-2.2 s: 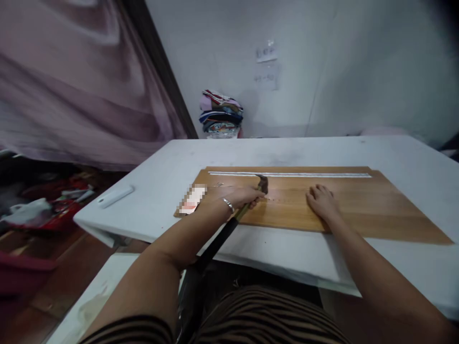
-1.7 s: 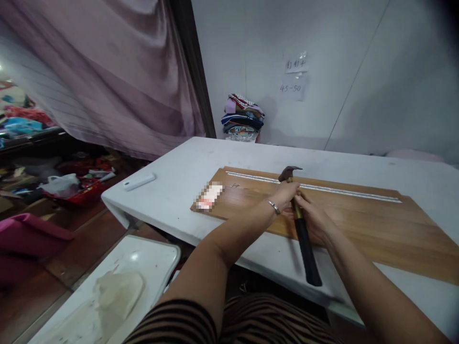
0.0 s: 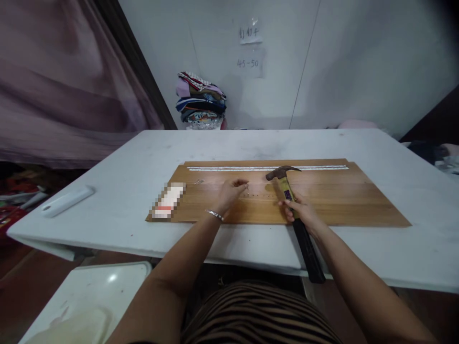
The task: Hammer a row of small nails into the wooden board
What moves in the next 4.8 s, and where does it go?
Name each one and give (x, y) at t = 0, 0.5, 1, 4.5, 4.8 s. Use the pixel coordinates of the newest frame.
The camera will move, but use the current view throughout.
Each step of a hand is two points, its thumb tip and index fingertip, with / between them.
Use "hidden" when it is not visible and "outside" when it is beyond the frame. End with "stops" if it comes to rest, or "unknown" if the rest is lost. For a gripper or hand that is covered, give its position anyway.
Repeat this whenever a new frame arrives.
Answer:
small metal nail: (247, 187) (251, 190) (253, 192) stops
right hand: (282, 201)/(282, 192) (283, 201)/(284, 195) (282, 202)/(285, 195) (272, 213)/(266, 195) (272, 212)/(267, 194)

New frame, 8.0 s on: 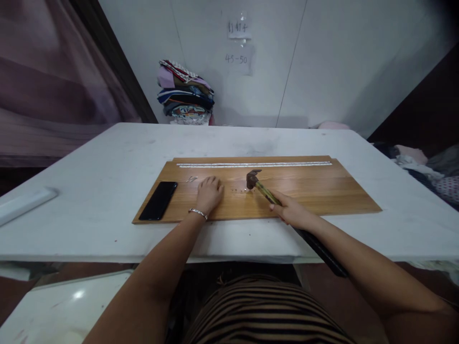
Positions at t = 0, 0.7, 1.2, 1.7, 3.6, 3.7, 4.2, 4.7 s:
claw hammer with yellow and black handle: (292, 222) (292, 222) (293, 222) (292, 221) (254, 210) (232, 208) (206, 219) (206, 222)
left hand: (220, 185)/(222, 186) (220, 186)/(221, 186) (220, 186)/(221, 186) (220, 186)/(221, 186) (250, 163)/(244, 169) (245, 163)/(238, 168) (243, 184)/(234, 188) (248, 191)/(240, 195)
right hand: (268, 206)/(260, 190) (269, 206)/(260, 190) (268, 205)/(260, 189) (268, 205)/(258, 188) (247, 192)/(242, 171) (259, 186)/(254, 170) (293, 177)/(295, 179) (297, 178)/(295, 179)

